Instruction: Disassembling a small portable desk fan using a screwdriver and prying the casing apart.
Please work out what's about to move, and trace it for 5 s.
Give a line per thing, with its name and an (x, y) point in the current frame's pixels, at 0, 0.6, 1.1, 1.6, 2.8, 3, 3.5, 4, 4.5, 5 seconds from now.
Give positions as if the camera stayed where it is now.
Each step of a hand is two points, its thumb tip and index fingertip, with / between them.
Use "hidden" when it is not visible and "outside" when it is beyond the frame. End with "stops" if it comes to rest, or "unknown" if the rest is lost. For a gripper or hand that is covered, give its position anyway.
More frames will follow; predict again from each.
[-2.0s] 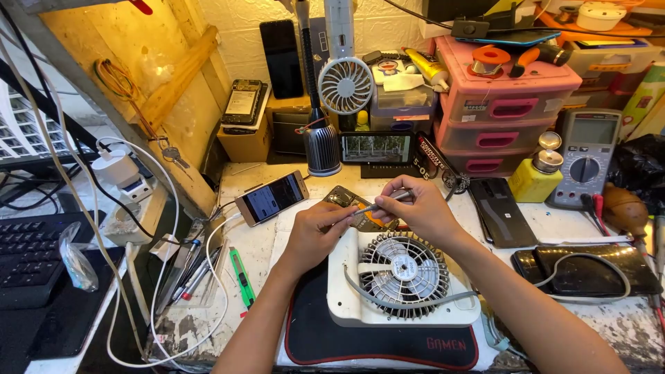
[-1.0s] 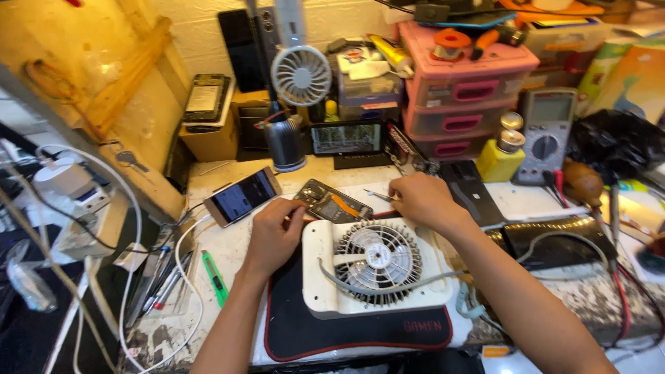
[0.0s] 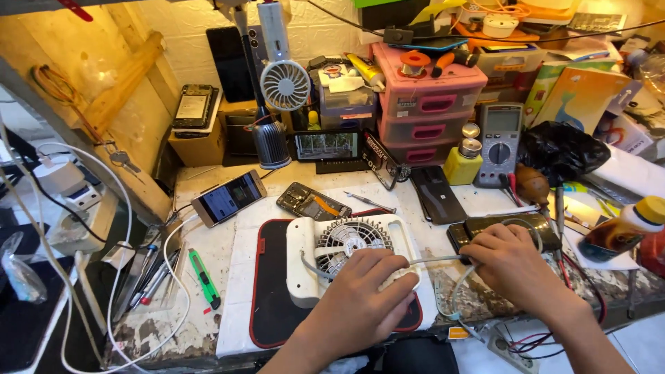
white portable desk fan with grey cord: (348, 251) (348, 251) (352, 257) (375, 240) (328, 222) (332, 219) (332, 222) (329, 228) (323, 223) (327, 217)
left hand: (412, 293)/(410, 282) (307, 311)/(307, 268) (234, 290)/(235, 285) (236, 288)/(233, 273) (336, 260)/(329, 223) (338, 259)/(331, 223) (340, 261)/(335, 226) (338, 264)/(332, 230) (345, 249)/(327, 226) (340, 255)/(335, 228)
right hand: (481, 268)/(461, 256) (451, 290)/(435, 249) (401, 241)/(404, 241) (395, 188)/(391, 178) (347, 271)/(343, 230) (352, 259)/(345, 230) (349, 266)/(348, 228) (354, 268)/(347, 238) (348, 262)/(349, 240) (340, 276)/(344, 258)

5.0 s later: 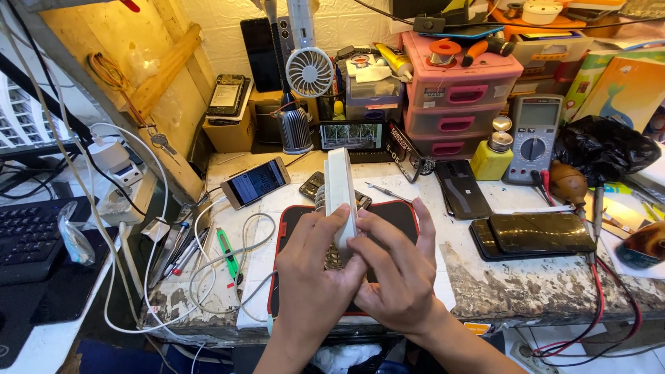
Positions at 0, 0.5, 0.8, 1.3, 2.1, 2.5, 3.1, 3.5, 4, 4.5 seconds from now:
left hand: (351, 240)/(347, 213) (359, 233)/(350, 210) (360, 234)/(349, 209) (356, 230)/(345, 207) (354, 235)/(344, 204) (345, 232)/(336, 209) (355, 236)/(346, 209) (348, 237)/(338, 210) (347, 238)/(340, 211) (338, 237)/(327, 210)
right hand: (349, 258)/(354, 242) (354, 246)/(349, 254) (354, 244)/(354, 262) (356, 250)/(364, 254) (352, 262)/(354, 243) (351, 248)/(356, 184) (357, 258)/(356, 169) (348, 261)/(357, 235) (364, 249)/(359, 249) (369, 245)/(365, 246)

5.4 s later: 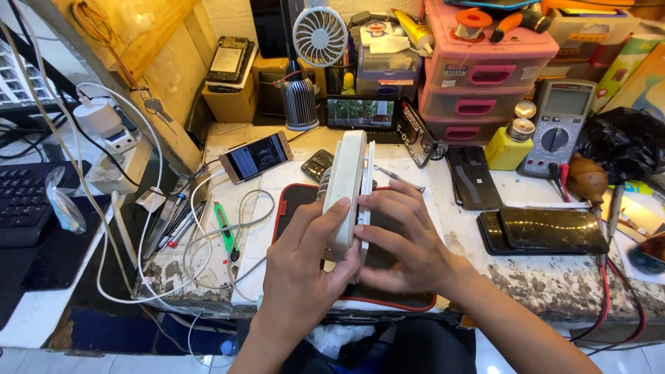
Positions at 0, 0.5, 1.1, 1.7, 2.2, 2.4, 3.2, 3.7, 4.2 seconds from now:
white portable desk fan with grey cord: (348, 197) (345, 206) (380, 202) (416, 210) (401, 165) (382, 146) (362, 148) (368, 145) (372, 138)
left hand: (354, 242)/(346, 203) (345, 258)/(333, 228) (374, 268)/(348, 209) (374, 280)/(343, 197) (366, 226)/(311, 154) (351, 196)/(309, 141) (332, 200)/(282, 143) (333, 194)/(294, 137) (336, 189)/(295, 132)
right hand: (349, 264)/(360, 232) (353, 274)/(364, 256) (396, 263)/(408, 224) (455, 240)/(483, 190) (434, 193)/(457, 149) (417, 171)/(437, 127) (396, 165)/(404, 132) (396, 162)/(410, 122) (402, 154)/(418, 115)

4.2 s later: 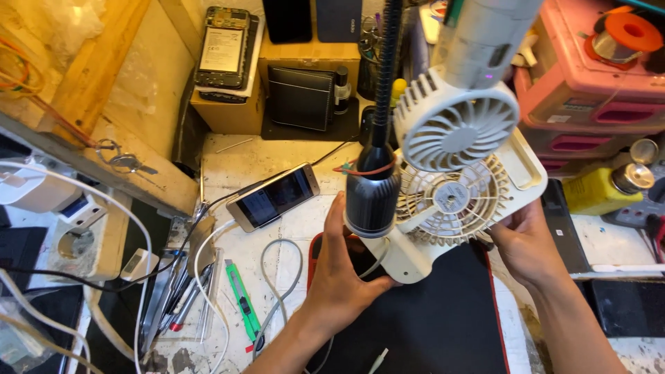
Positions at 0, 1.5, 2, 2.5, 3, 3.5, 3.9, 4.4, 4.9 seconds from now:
white portable desk fan with grey cord: (447, 202) (431, 229) (437, 232) (404, 213) (409, 216) (426, 223) (431, 228) (440, 224) (462, 216)
left hand: (400, 280)/(341, 196) (359, 254)/(354, 211) (356, 266)/(347, 209) (337, 249)/(320, 198) (332, 250)/(330, 214) (365, 275)/(344, 219) (372, 287)/(347, 225) (373, 297)/(350, 220) (389, 295)/(362, 209)
right hand: (479, 216)/(504, 162) (639, 23)/(626, 25) outside (624, 99)/(626, 124) (498, 188)/(470, 183) (495, 192)/(486, 164) (499, 193)/(486, 165) (510, 193)/(495, 165) (542, 194)/(523, 170)

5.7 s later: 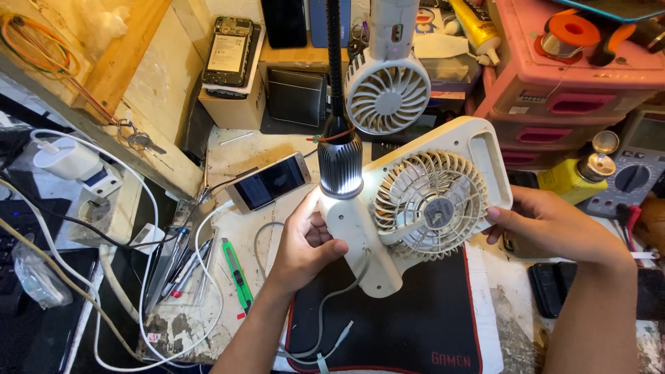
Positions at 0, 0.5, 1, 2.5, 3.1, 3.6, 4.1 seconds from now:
white portable desk fan with grey cord: (421, 206) (421, 214) (422, 233) (345, 152) (332, 153) (335, 159) (332, 161)
left hand: (342, 248)/(344, 187) (344, 250)/(344, 191) (350, 263)/(350, 203) (306, 216)/(286, 188) (296, 213)/(291, 189) (293, 218)/(296, 180) (292, 220)/(303, 182)
right hand: (487, 210)/(477, 219) (489, 216)/(472, 215) (491, 208)/(469, 199) (397, 224)/(398, 191) (375, 245)/(368, 207) (373, 250)/(366, 217) (373, 249)/(364, 222)

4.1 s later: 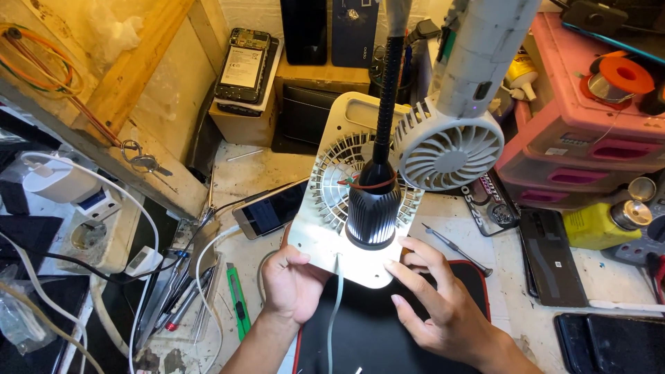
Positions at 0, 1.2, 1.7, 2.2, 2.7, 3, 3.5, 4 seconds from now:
white portable desk fan with grey cord: (353, 192) (386, 227) (436, 340) (434, 354) (431, 342) (420, 343) (434, 345) (441, 349)
left hand: (306, 254)/(317, 209) (304, 245)/(308, 220) (369, 289)/(372, 284) (388, 297)/(383, 308) (384, 312)/(388, 306) (383, 319)/(386, 305) (373, 293)/(378, 287) (371, 310)/(356, 326)
right hand: (395, 294)/(389, 265) (454, 290)/(443, 273) (482, 269)/(476, 261) outside/(392, 289) (416, 373)/(389, 290) (420, 363)/(388, 283) (420, 367)/(396, 270) outside/(394, 280)

